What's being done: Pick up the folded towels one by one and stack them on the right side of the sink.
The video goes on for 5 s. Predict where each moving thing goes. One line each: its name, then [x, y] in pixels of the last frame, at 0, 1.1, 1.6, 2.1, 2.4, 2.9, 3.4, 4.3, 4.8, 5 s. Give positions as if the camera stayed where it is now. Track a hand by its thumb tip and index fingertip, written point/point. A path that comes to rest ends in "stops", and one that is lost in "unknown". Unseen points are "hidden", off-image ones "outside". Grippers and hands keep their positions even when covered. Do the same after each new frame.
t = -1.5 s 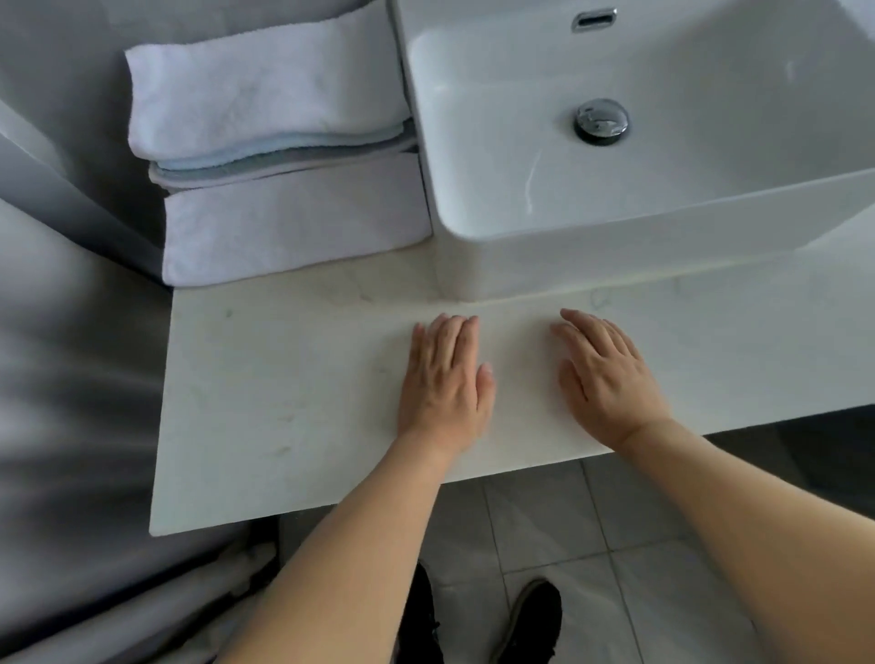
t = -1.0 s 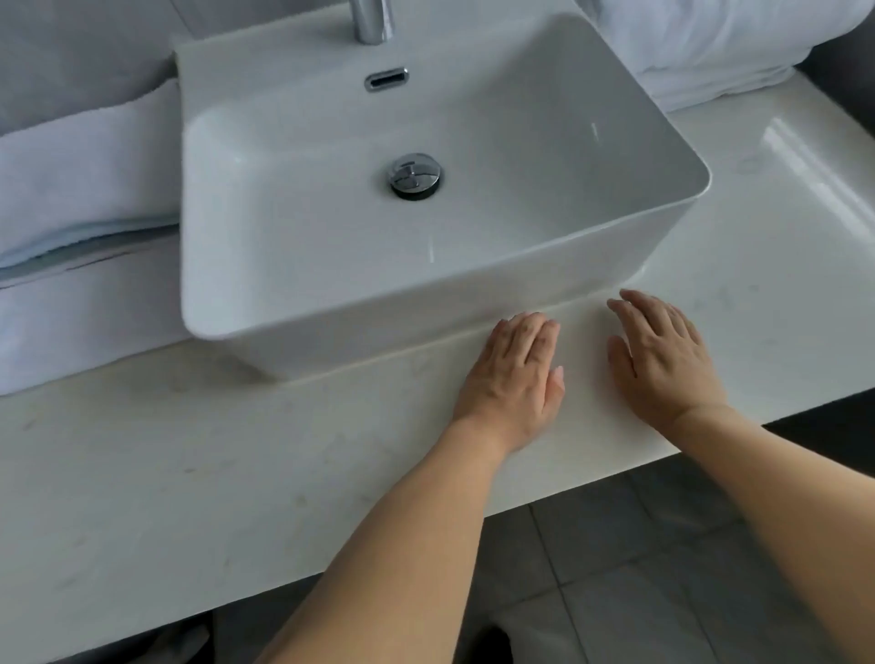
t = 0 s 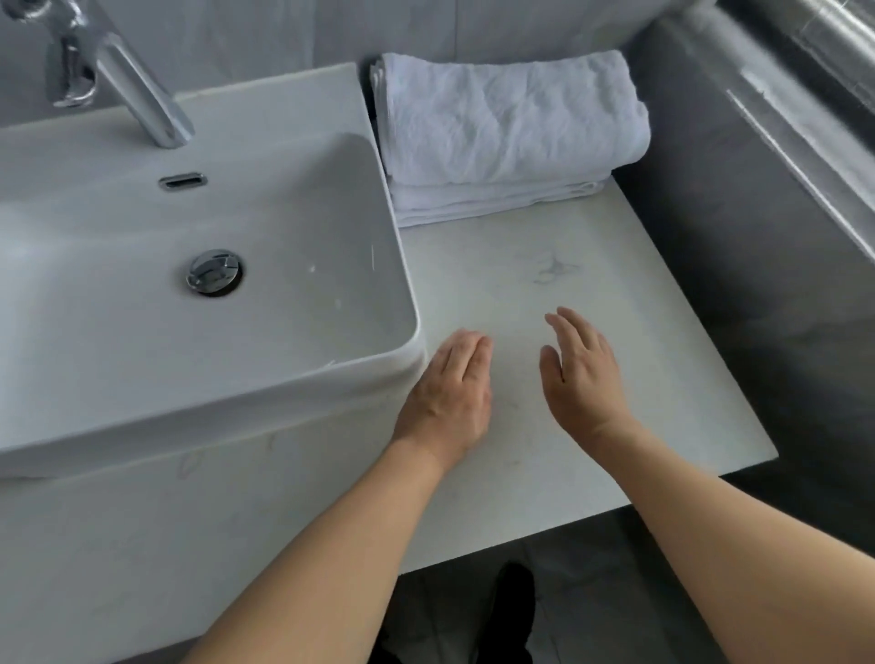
left hand: [479, 376]/[478, 344] [480, 170]/[470, 126] [233, 218]/[214, 178] outside outside outside outside outside outside outside
right hand: [549, 347]/[552, 316] [555, 184]/[557, 137] [329, 208]/[325, 160] [14, 293]/[11, 249] outside outside outside outside outside outside

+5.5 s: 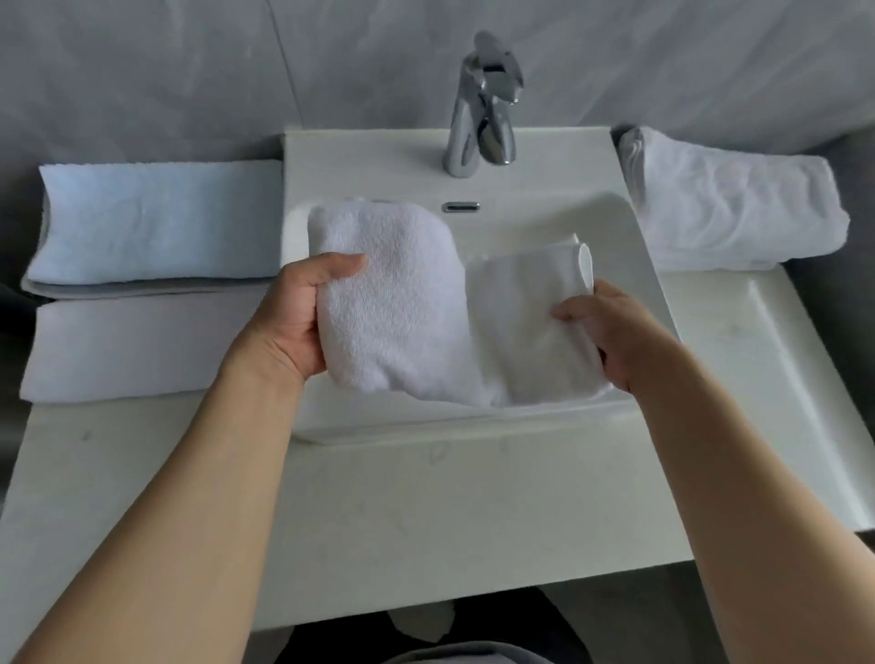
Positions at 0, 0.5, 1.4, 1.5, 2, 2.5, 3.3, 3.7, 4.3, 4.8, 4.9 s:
white folded towel: [458, 315] [678, 295] [739, 190] [740, 186] [735, 180] [747, 174] stops
left hand: [366, 267]/[396, 253] [620, 251]/[626, 243] [672, 123]/[631, 167] [670, 121]/[630, 164] [659, 121]/[622, 144] [660, 126]/[623, 145] [567, 275]/[540, 262] [440, 282]/[415, 269] [140, 286]/[125, 272] [66, 272]/[60, 274] [69, 266]/[51, 281]
right hand: [555, 314]/[548, 296] [807, 310]/[804, 304] [854, 169]/[846, 186] [856, 159]/[843, 182] [848, 139]/[826, 168] [813, 165]/[845, 136] [674, 275]/[674, 240] [540, 293]/[540, 261] [226, 267]/[229, 244] [229, 256]/[226, 269] [231, 252]/[227, 264]

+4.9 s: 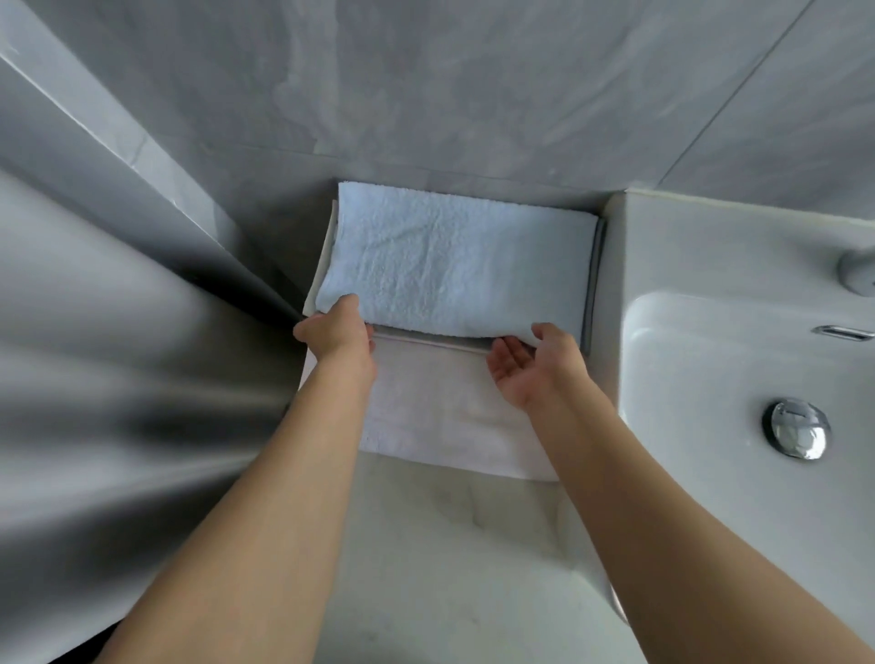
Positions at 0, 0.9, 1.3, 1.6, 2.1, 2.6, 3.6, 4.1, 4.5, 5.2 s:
light blue folded towel: [458, 263] [455, 259] [467, 262] [513, 314] [846, 502] outside outside outside outside outside
left hand: [354, 303]/[330, 312] [364, 225]/[354, 233] [405, 226]/[411, 240] [426, 253]/[454, 253] [845, 438]/outside outside outside outside outside outside
right hand: [525, 325]/[508, 331] [545, 258]/[541, 275] [547, 271]/[542, 246] [611, 331]/[612, 284] outside outside outside outside outside outside

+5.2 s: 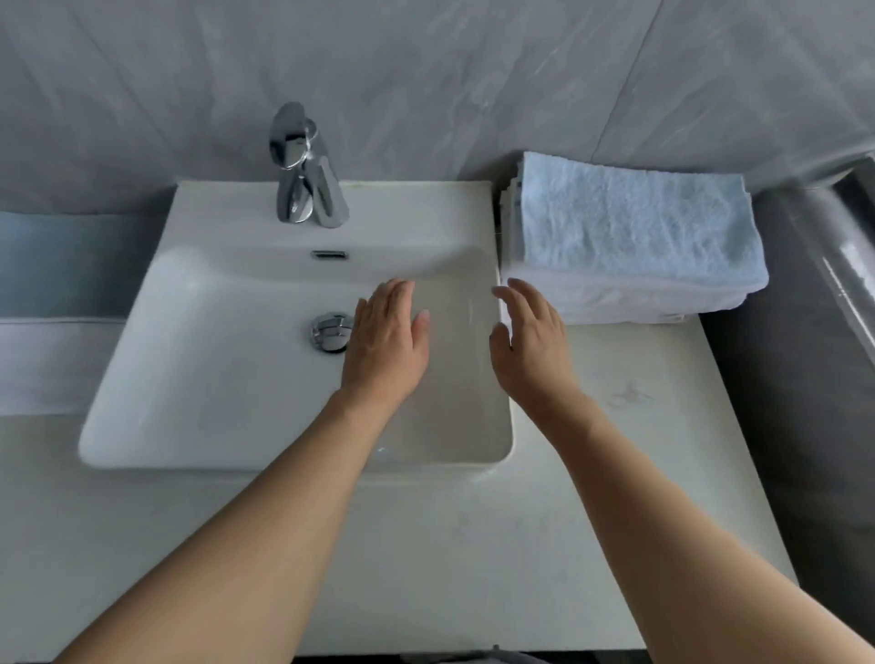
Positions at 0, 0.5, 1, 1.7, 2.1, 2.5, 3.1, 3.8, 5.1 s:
gray folded towel: [71, 266] [71, 266] [71, 266] [63, 255] [73, 258] [53, 253] [61, 306] [411, 374] [631, 211]
left hand: [417, 314]/[405, 291] [170, 327]/[174, 306] outside outside [6, 246]/outside outside/[11, 236] outside [370, 310]/[398, 322] [531, 176]/[517, 188]
right hand: [501, 331]/[499, 295] [263, 355]/[265, 316] [53, 323]/[66, 309] [146, 269]/[155, 276] [138, 252]/[137, 260] [120, 245]/[125, 240] [127, 297]/[172, 293] [501, 379]/[491, 369] [750, 193]/[767, 195]

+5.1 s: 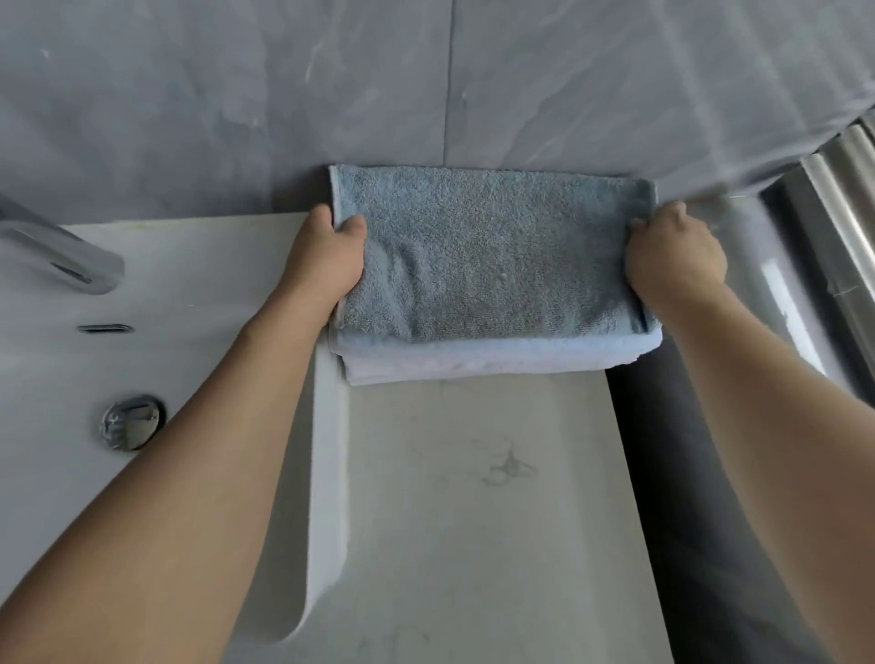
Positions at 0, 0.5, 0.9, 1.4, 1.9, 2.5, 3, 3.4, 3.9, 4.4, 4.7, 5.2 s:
white folded towel: outside outside outside outside outside outside outside outside outside [258, 405] [423, 282] [504, 233]
left hand: [357, 211]/[349, 222] [412, 261]/[397, 213] [336, 313]/[315, 267] [65, 463]/[59, 416] outside outside outside outside outside outside/[72, 411] [222, 279]/[308, 258] [404, 187]/[387, 193]
right hand: [646, 221]/[670, 220] [553, 261]/[572, 222] [492, 325]/[520, 282] [108, 490]/[147, 422] outside outside outside outside outside [280, 484]/[322, 447] [517, 317]/[528, 319] [639, 196]/[666, 173]

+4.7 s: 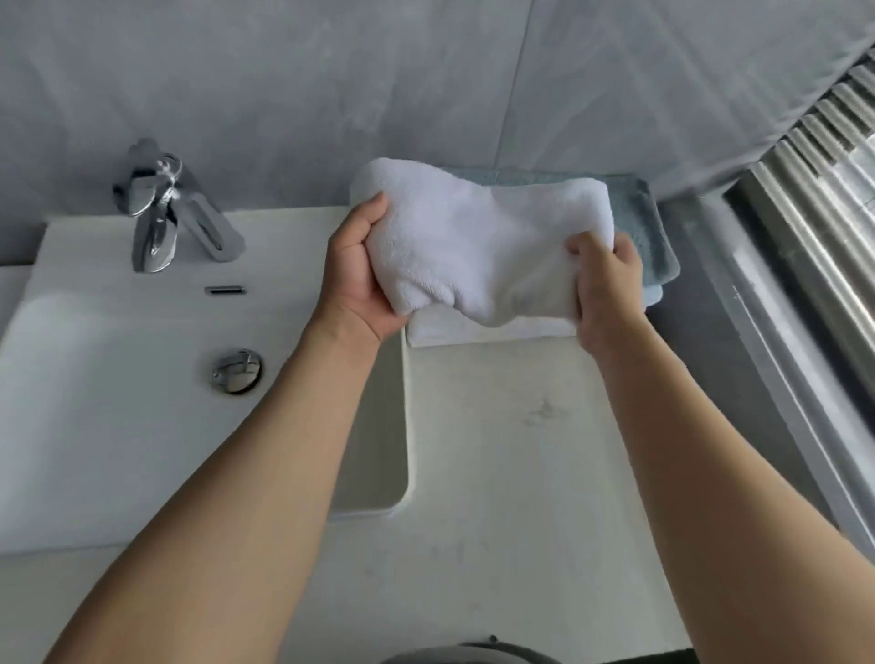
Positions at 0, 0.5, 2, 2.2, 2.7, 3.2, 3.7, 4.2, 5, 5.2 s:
white folded towel: [485, 246] [528, 229] [558, 216] [558, 216] [558, 216] hidden hidden hidden hidden hidden
white folded towel: [11, 290] [11, 290] [11, 290] [11, 290] [11, 290] [11, 290] outside outside [2, 324] outside
left hand: [395, 206]/[434, 204] [478, 174]/[457, 184] [311, 309]/[302, 299] [223, 352]/[221, 338] outside outside outside outside outside outside
right hand: [571, 245]/[579, 245] [639, 182]/[656, 169] [413, 304]/[421, 270] [299, 358]/[313, 318] outside outside outside/[31, 356] [16, 294]/[23, 309] outside/[15, 299] outside

